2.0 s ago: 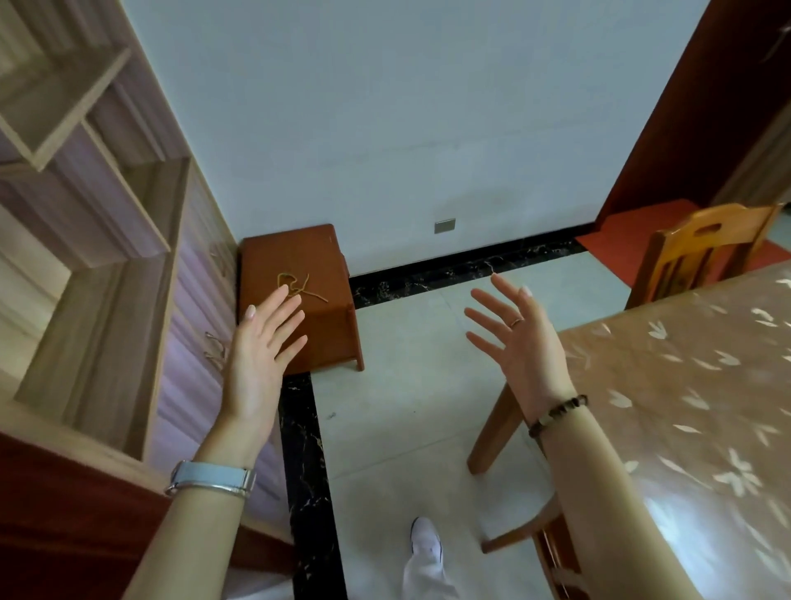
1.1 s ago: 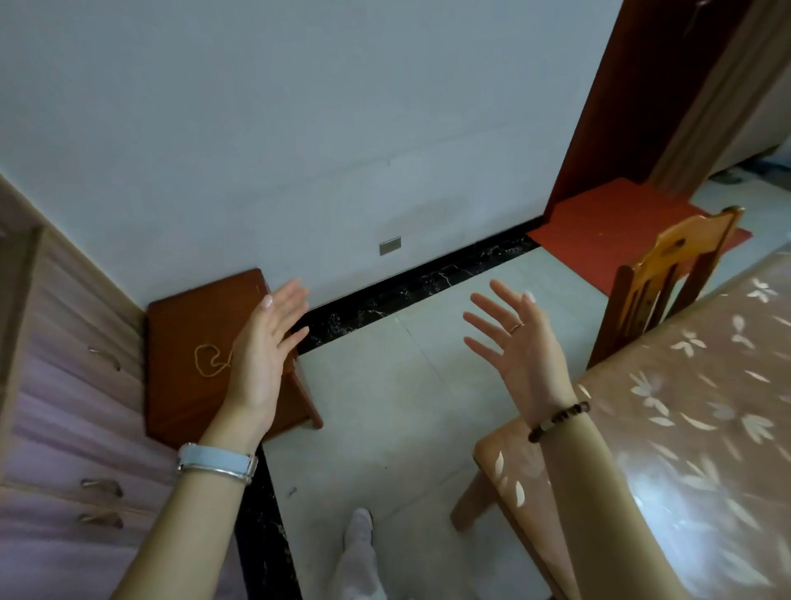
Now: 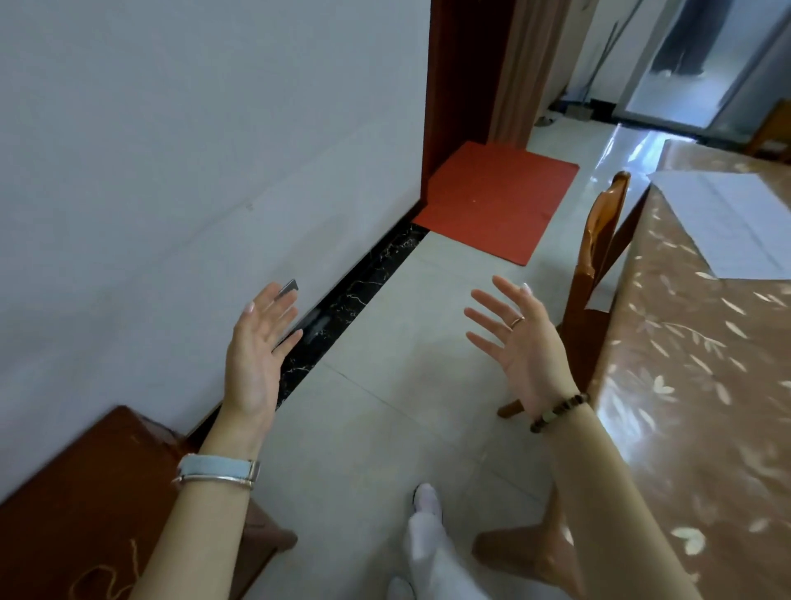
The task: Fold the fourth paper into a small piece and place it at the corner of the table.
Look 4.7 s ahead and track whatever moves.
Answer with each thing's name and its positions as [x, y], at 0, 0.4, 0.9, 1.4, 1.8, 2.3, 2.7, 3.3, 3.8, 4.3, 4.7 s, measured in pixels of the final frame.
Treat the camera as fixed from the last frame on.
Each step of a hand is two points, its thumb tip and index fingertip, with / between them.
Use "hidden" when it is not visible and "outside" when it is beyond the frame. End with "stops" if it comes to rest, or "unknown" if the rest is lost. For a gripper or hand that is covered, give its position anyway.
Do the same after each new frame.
left hand: [253, 303]/[281, 283] [323, 219]/[345, 213] [384, 141]/[404, 141] [435, 99]/[453, 100] [450, 60]/[467, 65] [475, 41]/[491, 47] [515, 28]/[530, 34] [593, 31]/[607, 39] [683, 33]/[696, 43] [721, 65]/[730, 78] [721, 101]/[725, 114]
right hand: [518, 284]/[490, 277] [525, 220]/[498, 216] [569, 160]/[543, 158] [591, 130]/[571, 130] [580, 88]/[566, 87] [593, 72]/[583, 73] [626, 56]/[615, 58] [693, 64]/[683, 70] [752, 69]/[746, 75] [762, 93]/[762, 101] [768, 125]/[767, 135]

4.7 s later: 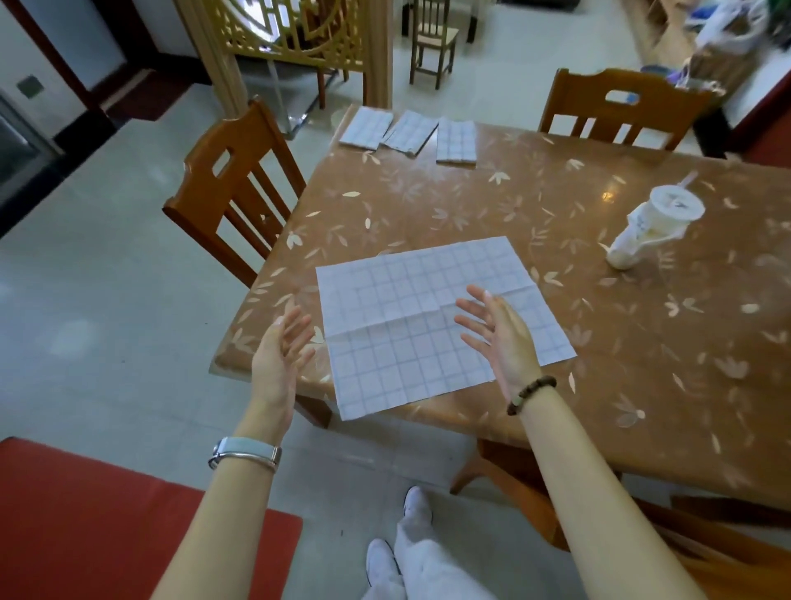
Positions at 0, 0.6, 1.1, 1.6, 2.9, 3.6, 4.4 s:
white grid-patterned paper: [439, 318] [439, 318] [439, 318] [439, 318] [470, 296] [483, 264] [465, 184]
left hand: [281, 317]/[301, 308] [301, 381]/[309, 375] [335, 406]/[328, 401] [348, 380]/[343, 370] [408, 256]/[402, 234] [428, 194]/[428, 193] [389, 88]/[389, 84]
right hand: [484, 293]/[467, 288] [400, 340]/[400, 320] [364, 405]/[363, 362] [358, 393]/[353, 363] [532, 274]/[522, 283] [580, 247]/[575, 267] [518, 181]/[524, 187]

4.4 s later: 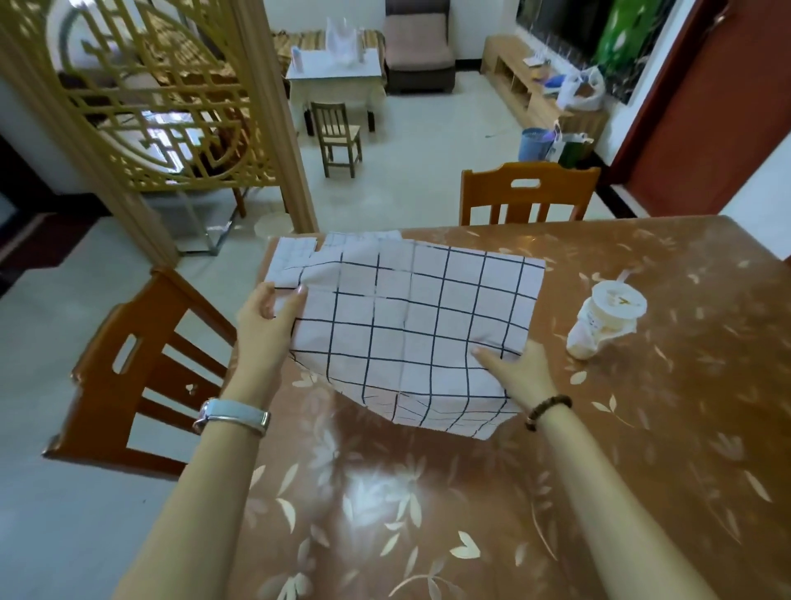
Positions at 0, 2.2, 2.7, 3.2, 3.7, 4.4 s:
white grid-patterned paper: [410, 334] [414, 429] stops
left hand: [302, 286]/[301, 278] [335, 446]/[336, 430] [326, 451]/[334, 438] [323, 449]/[330, 438] [330, 405]/[330, 400] [330, 400]/[335, 379]
right hand: [471, 345]/[477, 341] [484, 418]/[479, 409] [492, 417]/[483, 413] [501, 432]/[492, 423] [490, 400]/[487, 388] [484, 379]/[480, 367]

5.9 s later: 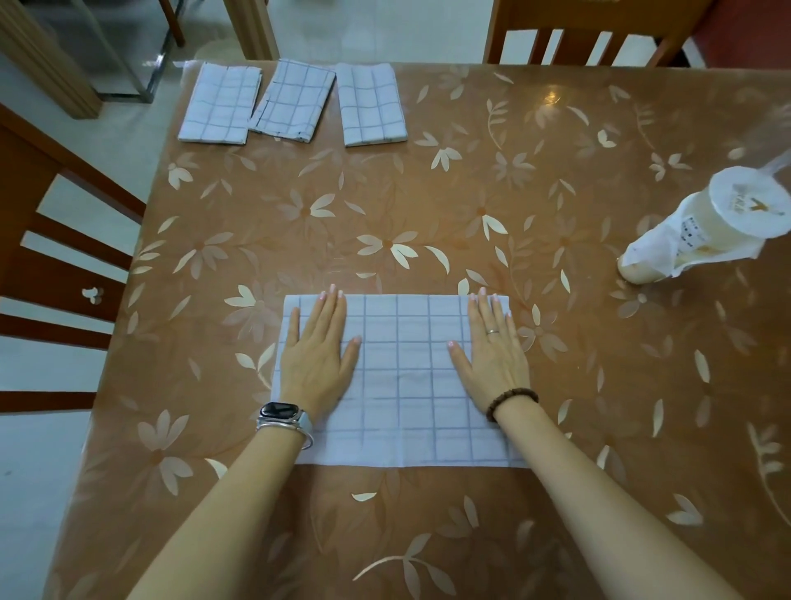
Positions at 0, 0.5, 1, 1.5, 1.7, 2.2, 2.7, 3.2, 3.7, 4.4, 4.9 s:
white grid-patterned paper: [399, 377] [399, 377] [399, 377] [399, 377] [399, 377] [400, 377] [402, 383] [371, 275] [394, 320] [423, 379] [433, 404]
left hand: [352, 335]/[337, 296] [393, 396]/[382, 354] [342, 397]/[316, 353] [303, 323]/[300, 291] [307, 319]/[305, 289] [305, 307]/[300, 299] [302, 304]/[284, 313] [233, 205]/[240, 193] [354, 401]/[351, 405] [449, 458]/[449, 458] [381, 371]/[388, 369]
right hand: [455, 338]/[477, 297] [401, 395]/[413, 346] [452, 395]/[473, 347] [424, 345]/[419, 321] [424, 323]/[418, 298] [429, 310]/[435, 295] [474, 309]/[466, 306] [526, 237]/[521, 230] [518, 351]/[515, 325] [471, 452]/[459, 429] [500, 424]/[487, 406]

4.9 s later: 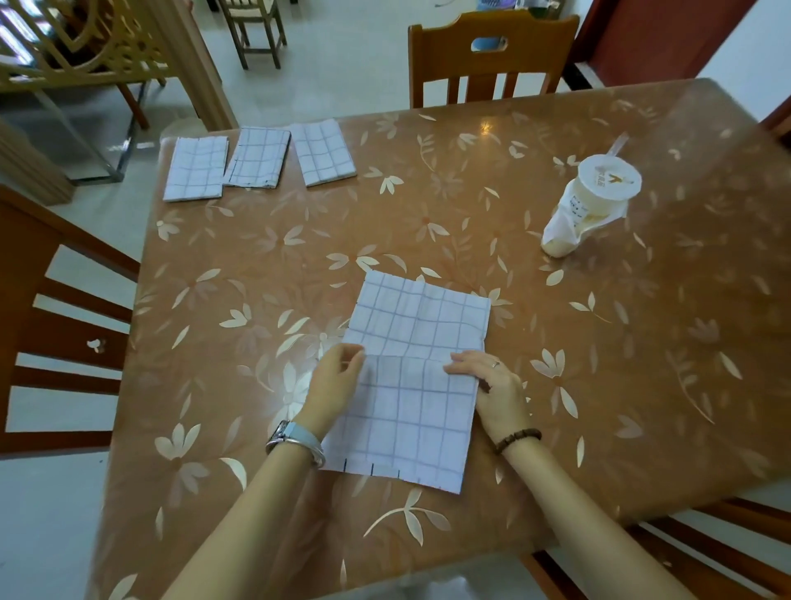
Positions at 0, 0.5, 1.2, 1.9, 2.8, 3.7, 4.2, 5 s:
white grid-patterned paper: [408, 375] [413, 373] [421, 356] [390, 286] [390, 357] stops
left hand: [360, 352]/[366, 350] [343, 367]/[339, 357] [349, 328]/[353, 331] [313, 307]/[304, 323] [325, 404]/[312, 399] [448, 370]/[452, 338] [397, 344]/[388, 311] [377, 357]/[366, 326]
right hand: [463, 378]/[449, 362] [477, 367]/[487, 355] [483, 338]/[482, 334] [465, 304]/[466, 328] [457, 369]/[460, 382] [458, 368]/[458, 378] [433, 357]/[424, 339] [386, 358]/[398, 323]

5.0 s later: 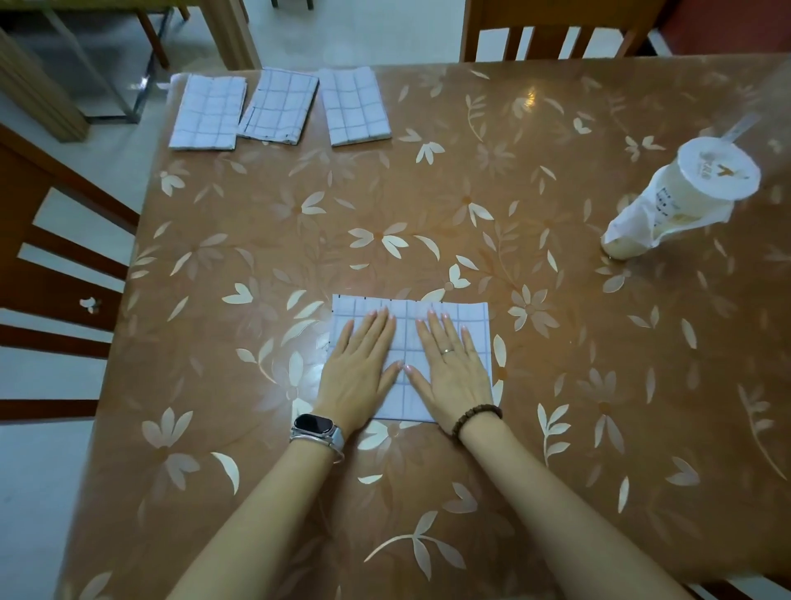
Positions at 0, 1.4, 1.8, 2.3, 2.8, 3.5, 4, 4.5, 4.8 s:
white grid-patterned paper: [407, 358] [404, 358] [397, 369] [354, 397] [353, 402] stops
left hand: [397, 357]/[388, 319] [425, 441]/[423, 392] [390, 423]/[420, 403] [329, 448]/[350, 455] [298, 412]/[299, 432] [287, 410]/[285, 413] [334, 420]/[329, 377] [330, 416]/[299, 377] [360, 410]/[343, 368]
right hand: [408, 360]/[424, 319] [461, 377]/[460, 388] [492, 374]/[485, 336] [447, 423]/[406, 402] [409, 390]/[419, 397] [408, 377]/[412, 385] [352, 401]/[343, 362] [373, 381]/[377, 336] [361, 398]/[356, 355]

